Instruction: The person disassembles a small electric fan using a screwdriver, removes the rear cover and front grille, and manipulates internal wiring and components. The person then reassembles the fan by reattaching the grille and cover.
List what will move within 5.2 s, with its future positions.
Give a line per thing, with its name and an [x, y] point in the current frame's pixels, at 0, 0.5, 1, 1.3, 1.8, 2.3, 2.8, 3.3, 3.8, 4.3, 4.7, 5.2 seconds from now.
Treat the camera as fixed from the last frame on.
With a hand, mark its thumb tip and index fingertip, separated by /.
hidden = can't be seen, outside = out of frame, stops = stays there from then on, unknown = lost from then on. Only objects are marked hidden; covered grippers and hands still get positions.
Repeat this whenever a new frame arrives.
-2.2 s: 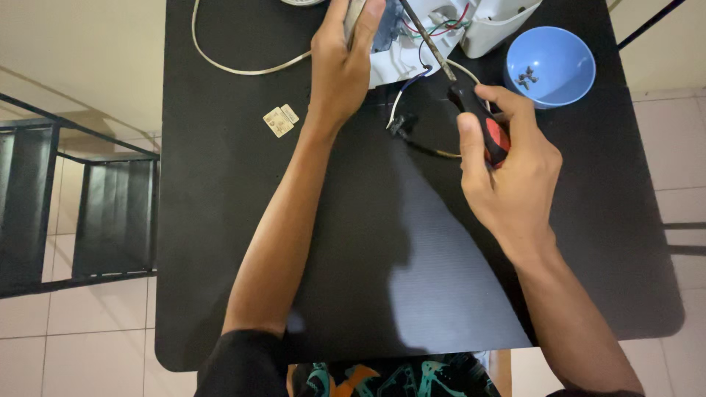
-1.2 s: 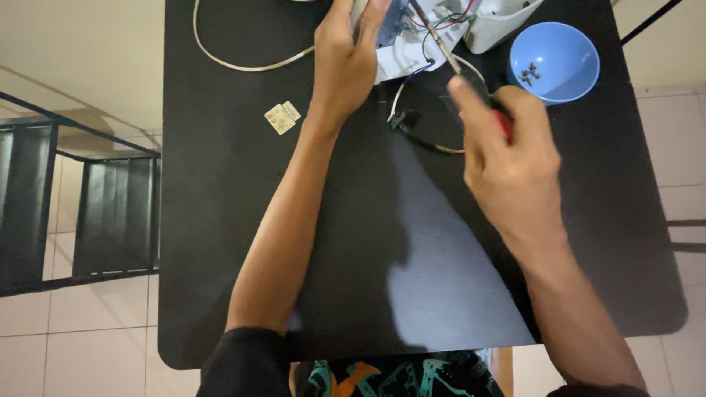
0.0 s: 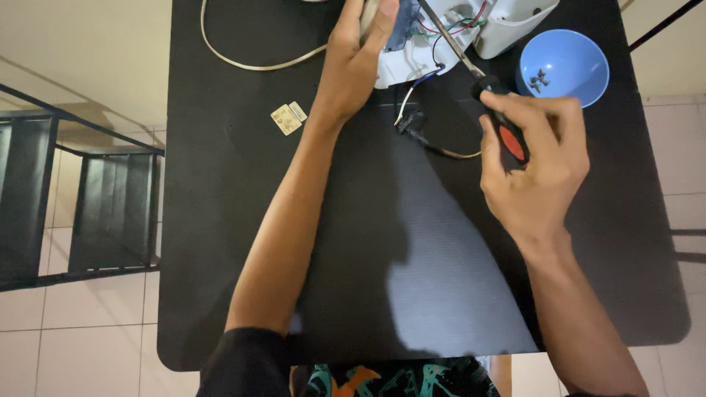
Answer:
black and red screwdriver: [485, 86] [482, 86] [481, 82] [469, 87] [473, 87] [470, 91] [463, 94] [468, 89] [471, 89] [475, 86] [494, 91] [473, 91]
white electric fan body: [420, 40] [414, 39] [412, 28] [412, 28] [412, 28] [412, 28] [412, 28] [412, 28] [421, 29] [417, 32] stops
three-button switch assembly: [403, 24] [403, 24] [403, 24] [403, 24] [403, 24] [403, 24] [403, 24] [403, 24] [378, 10] [369, 11] [377, 18] [386, 26]
left hand: [390, 10]/outside [379, 5]/[396, 3] [420, 50]/[410, 51] [449, 41]/[463, 61] [438, 46]/[465, 47] [440, 43]/[460, 38] [437, 33]/[452, 33] [404, 18]/[420, 15] [390, 33]/outside [378, 32]/[384, 6] [386, 25]/[383, 16] [393, 36]/[378, 13]
right hand: [485, 121]/[492, 96] [496, 112]/[508, 88] [493, 122]/[470, 113] [473, 129]/[460, 116] [488, 145]/[497, 103] [481, 141]/[497, 103] [471, 147]/[495, 100] [483, 142]/[488, 113] [490, 134]/[476, 120] [504, 124]/[483, 116] [518, 132]/[502, 124] [487, 129]/[490, 116]

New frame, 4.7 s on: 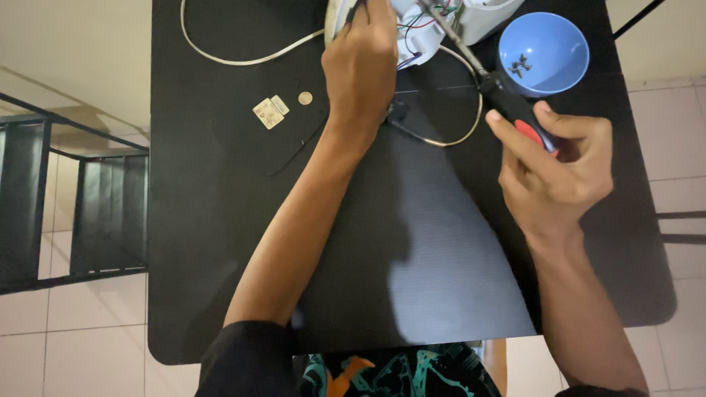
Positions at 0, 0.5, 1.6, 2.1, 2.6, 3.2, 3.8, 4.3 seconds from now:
black and red screwdriver: [491, 84] [470, 84] [459, 95] [449, 97] [433, 106] [438, 106] [434, 109] [436, 115]
three-button switch assembly: [373, 11] [383, 19] [391, 20] [382, 28] stops
left hand: [382, 19]/[379, 10] [390, 30]/[374, 7] [400, 40]/[374, 10] [422, 39]/[417, 41] [410, 38]/[429, 38] [412, 35]/[436, 32] [409, 40]/[436, 28] [399, 28]/[417, 17]
right hand: [515, 125]/[499, 117] [484, 122]/[487, 109] [466, 135]/[482, 113] [474, 145]/[445, 132] [447, 180]/[461, 101] [447, 156]/[449, 126] [444, 149]/[438, 140] [437, 158]/[442, 141]

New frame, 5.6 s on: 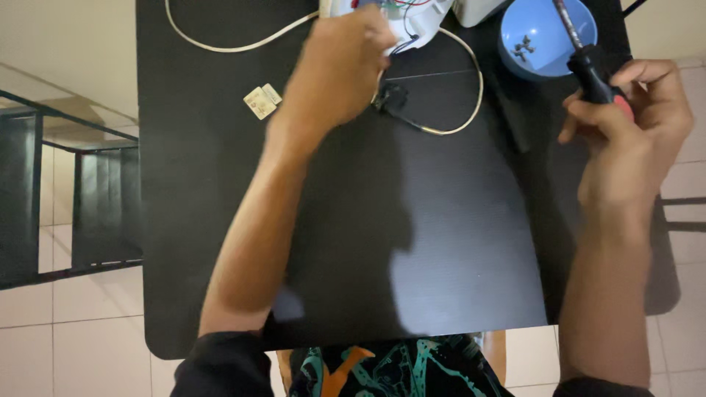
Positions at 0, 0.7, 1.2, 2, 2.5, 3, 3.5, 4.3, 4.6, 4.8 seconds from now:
black and red screwdriver: [585, 62] [545, 76] [643, 54] [597, 65] [447, 103] [434, 97] stops
white electric fan body: [399, 18] [399, 18] [399, 18] [399, 18] [399, 18] [385, 19] [387, 21] stops
left hand: [382, 50]/[383, 37] [327, 132]/[329, 99] [497, 87]/[502, 77] [413, 58]/[418, 44] [356, 50]/[353, 26] [347, 37]/[323, 6] [352, 44]/[333, 8] stops
right hand: [582, 104]/[614, 96] [566, 114]/[580, 100] [628, 89]/[662, 81] [593, 100]/[629, 91] [460, 134]/[470, 98] [444, 131]/[455, 92] [444, 130]/[453, 90] [447, 128]/[456, 93] [453, 109]/[448, 92] [446, 116]/[450, 89]

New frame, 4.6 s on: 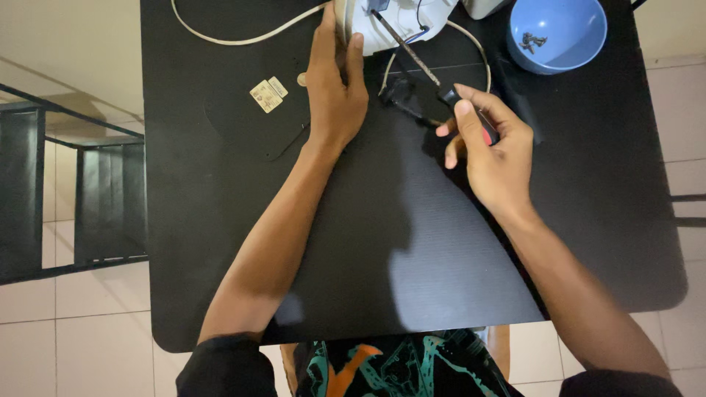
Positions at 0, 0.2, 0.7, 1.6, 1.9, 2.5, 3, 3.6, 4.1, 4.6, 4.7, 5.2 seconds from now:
black and red screwdriver: [443, 90] [443, 92] [440, 87] [417, 91] [416, 106] [414, 111] [410, 112] [417, 112] [424, 105] [429, 109] stops
white electric fan body: [393, 20] [393, 21] [391, 22] [380, 26] stops
left hand: [357, 40]/outside [358, 40]/outside [354, 39]/outside [393, 73]/[409, 85] [402, 84]/[406, 101] [412, 83]/[412, 95] [402, 79]/[417, 77] [398, 75]/[405, 81] [398, 66]/[406, 76] [390, 66]/[403, 82] [393, 63]/[405, 77] [393, 64]/[406, 73]
right hand: [457, 107]/[452, 89] [451, 114]/[455, 87] [460, 116]/[437, 90] [431, 120]/[434, 94] [425, 137]/[414, 115] [429, 167]/[437, 132] [418, 169]/[429, 115] [423, 165]/[434, 111] [426, 147]/[441, 111] [430, 146]/[445, 120] [430, 145]/[444, 118] [435, 136]/[440, 113]

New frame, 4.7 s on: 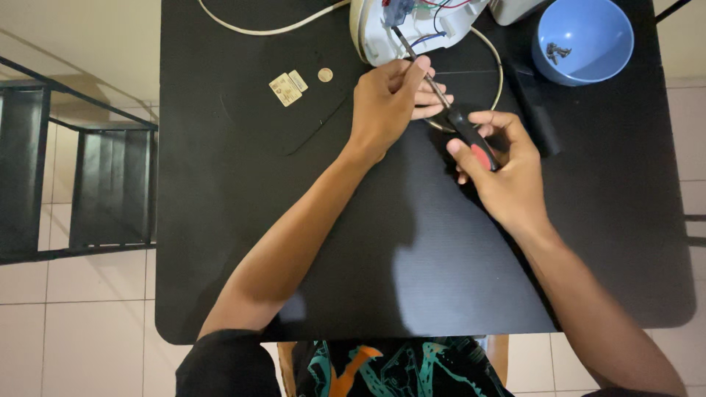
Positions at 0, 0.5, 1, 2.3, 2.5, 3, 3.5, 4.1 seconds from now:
black and red screwdriver: [451, 111] [453, 111] [447, 115] [696, 160] [691, 160] [534, 141] [460, 129] [471, 132]
left hand: [424, 60]/[432, 76] [423, 62]/[433, 72] [419, 67]/[438, 69] [576, 87]/[588, 43] [567, 86]/[579, 39] [430, 70]/[433, 47] [365, 70]/[370, 70] [370, 81]/[370, 64]
right hand: [454, 146]/[469, 121] [460, 138]/[466, 115] [466, 134]/[455, 123] [682, 181]/[695, 160] [680, 182]/[691, 164] [545, 158]/[542, 136] [473, 143]/[465, 123] [490, 148]/[491, 121]

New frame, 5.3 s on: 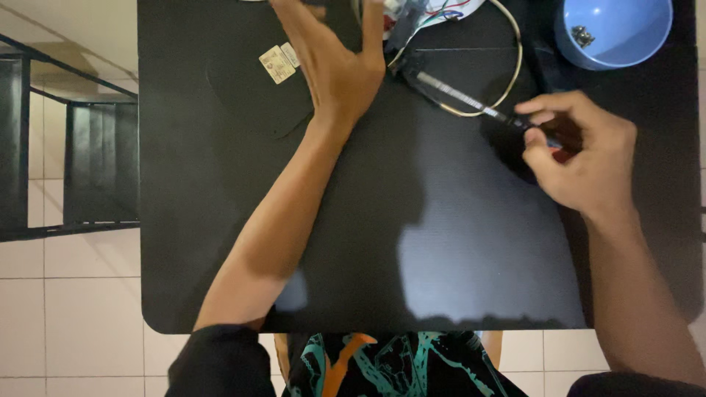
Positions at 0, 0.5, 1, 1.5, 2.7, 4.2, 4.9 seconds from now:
black and red screwdriver: [502, 117] [474, 156] [467, 142] stops
three-button switch assembly: [405, 22] [415, 17] [475, 50] [493, 51] [473, 47] [475, 52] [482, 55]
left hand: outside [405, 54]/[403, 1] [451, 59]/[471, 14] [466, 78]/[506, 50] [448, 81]/[433, 47] [460, 82]/[435, 40] [449, 81]/[441, 48]
right hand: [532, 127]/[526, 113] [488, 171]/[479, 151] [516, 100]/[508, 86] [518, 55]/[490, 58] [488, 74]/[512, 33] [489, 89]/[517, 50] [492, 93]/[526, 53]

